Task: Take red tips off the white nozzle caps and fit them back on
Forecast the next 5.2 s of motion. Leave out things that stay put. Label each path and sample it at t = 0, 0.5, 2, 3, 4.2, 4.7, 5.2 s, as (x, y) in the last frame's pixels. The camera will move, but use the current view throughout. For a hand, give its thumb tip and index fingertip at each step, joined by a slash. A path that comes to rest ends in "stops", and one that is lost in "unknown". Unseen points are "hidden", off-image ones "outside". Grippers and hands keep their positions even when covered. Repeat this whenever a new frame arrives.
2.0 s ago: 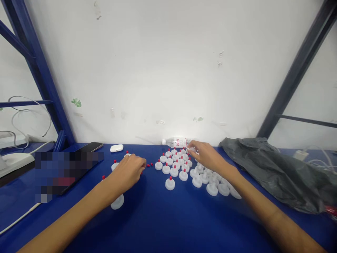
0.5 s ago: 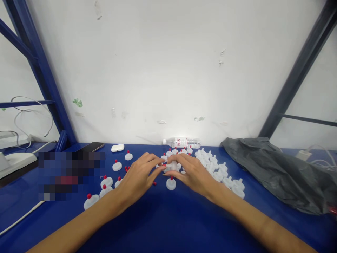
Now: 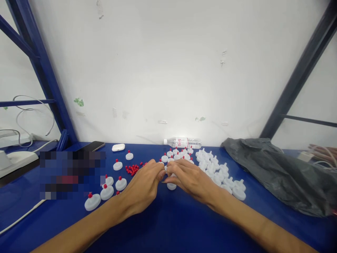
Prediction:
white nozzle cap: (167, 169) (167, 169) (190, 150) (191, 151) (191, 151) (191, 151) hidden
white nozzle cap: hidden hidden hidden (201, 146) (170, 169) (169, 168) (195, 148)
left hand: (163, 169)/(160, 183) (165, 170)/(162, 185) (156, 179)/(157, 180) (161, 168)/(164, 170) (162, 168)/(161, 181) (163, 164)/(161, 176) (146, 165)/(149, 166)
right hand: (166, 182)/(166, 177) (166, 181)/(164, 177) (189, 152)/(189, 157) (199, 147)/(198, 148) (168, 178)/(164, 164) (169, 171)/(163, 163) (195, 147)/(195, 147)

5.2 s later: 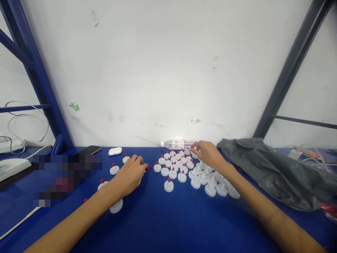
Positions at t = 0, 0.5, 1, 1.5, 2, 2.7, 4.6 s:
white nozzle cap: (195, 156) (195, 156) (197, 154) (171, 165) (169, 170) (165, 171) hidden
small red tip: hidden hidden (149, 167) (159, 162) (164, 166) (160, 167) hidden
left hand: (144, 168)/(147, 169) (145, 171)/(145, 174) (147, 167)/(149, 171) (157, 162)/(162, 163) (163, 169)/(163, 170) (157, 168)/(156, 176) (144, 168)/(143, 173)
right hand: (191, 149)/(192, 149) (195, 156)/(195, 158) (197, 152)/(197, 153) (168, 173)/(167, 163) (164, 179)/(167, 168) (165, 178)/(165, 179) (195, 146)/(203, 157)

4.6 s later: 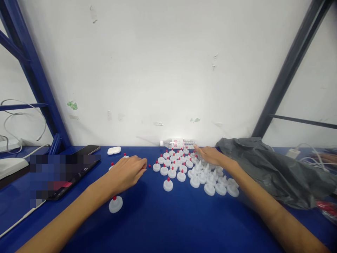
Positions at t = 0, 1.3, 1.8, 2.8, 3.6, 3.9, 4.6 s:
white nozzle cap: hidden (167, 169) (163, 171) (203, 150) stops
white nozzle cap: hidden hidden hidden hidden (178, 156) (172, 168) (170, 172)
small red tip: hidden hidden hidden hidden (154, 161) (158, 164) (164, 167)
left hand: (143, 167)/(142, 172) (159, 166)/(162, 172) (159, 169)/(156, 183) (141, 167)/(140, 171) (153, 162)/(154, 163) (155, 166)/(160, 167) (159, 172)/(167, 172)
right hand: (195, 146)/(202, 156) (164, 176)/(162, 166) (162, 179)/(159, 178) unknown

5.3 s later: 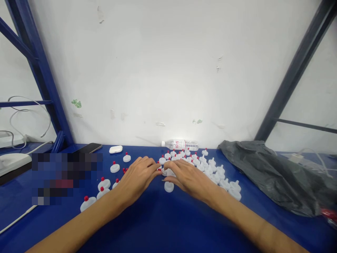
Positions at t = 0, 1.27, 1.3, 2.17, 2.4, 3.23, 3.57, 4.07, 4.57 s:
white nozzle cap: (167, 171) (211, 151) (211, 152) (208, 156) stops
white nozzle cap: hidden hidden hidden (208, 146) (181, 157) (166, 170) (167, 170) hidden hidden
left hand: (160, 171)/(159, 174) (140, 173)/(153, 169) (140, 174)/(153, 169) (153, 168)/(158, 171) (161, 168)/(167, 168) (158, 170)/(159, 181) (157, 164)/(159, 171) (143, 168)/(144, 169) (144, 165)/(145, 169)
right hand: (164, 181)/(163, 171) (215, 153)/(207, 148) (216, 154)/(207, 150) (207, 145)/(205, 145) (175, 160)/(178, 153) (165, 179)/(168, 180) (168, 172)/(166, 170) (208, 148)/(210, 152) (208, 152)/(210, 154)

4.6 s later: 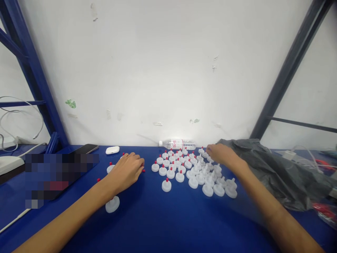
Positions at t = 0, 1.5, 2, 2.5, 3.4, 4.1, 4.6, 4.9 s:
white nozzle cap: hidden (169, 167) (167, 169) (166, 171) (202, 151) hidden hidden hidden
white nozzle cap: hidden hidden hidden hidden hidden (183, 151) (175, 160) (174, 165)
left hand: (142, 165)/(142, 170) (158, 169)/(163, 169) (156, 169)/(158, 177) (157, 169)/(159, 178) (143, 171)/(143, 175) (150, 162)/(151, 164) (150, 176)/(154, 180) (151, 172)/(154, 176)
right hand: (205, 151)/(207, 153) (164, 174)/(165, 164) (162, 178)/(164, 169) (161, 175)/(161, 170) (200, 151)/(202, 151) (182, 152)/(180, 151) (170, 168)/(173, 160) (167, 177)/(169, 162)

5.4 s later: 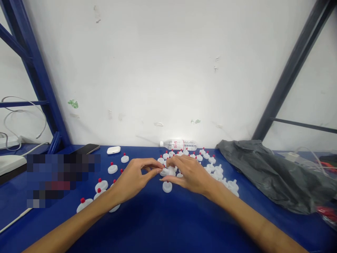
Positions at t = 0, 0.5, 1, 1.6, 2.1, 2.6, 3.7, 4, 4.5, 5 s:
white nozzle cap: (169, 171) (165, 171) (167, 165) (205, 154) hidden hidden hidden hidden hidden hidden
left hand: (162, 168)/(165, 171) (158, 171)/(159, 181) (156, 166)/(159, 170) (135, 164)/(133, 174) (137, 163)/(143, 164) (146, 163)/(152, 163) (161, 171)/(166, 174) (160, 170)/(166, 173) (161, 171)/(164, 173) (158, 170)/(157, 183)
right hand: (163, 181)/(167, 169) (164, 177)/(167, 178) (166, 169)/(163, 163) (202, 148)/(204, 148) (201, 158)/(203, 158) (209, 155)/(209, 157) (164, 177)/(168, 168) (164, 175)/(168, 167) (164, 176)/(166, 169) (163, 179)/(165, 173)

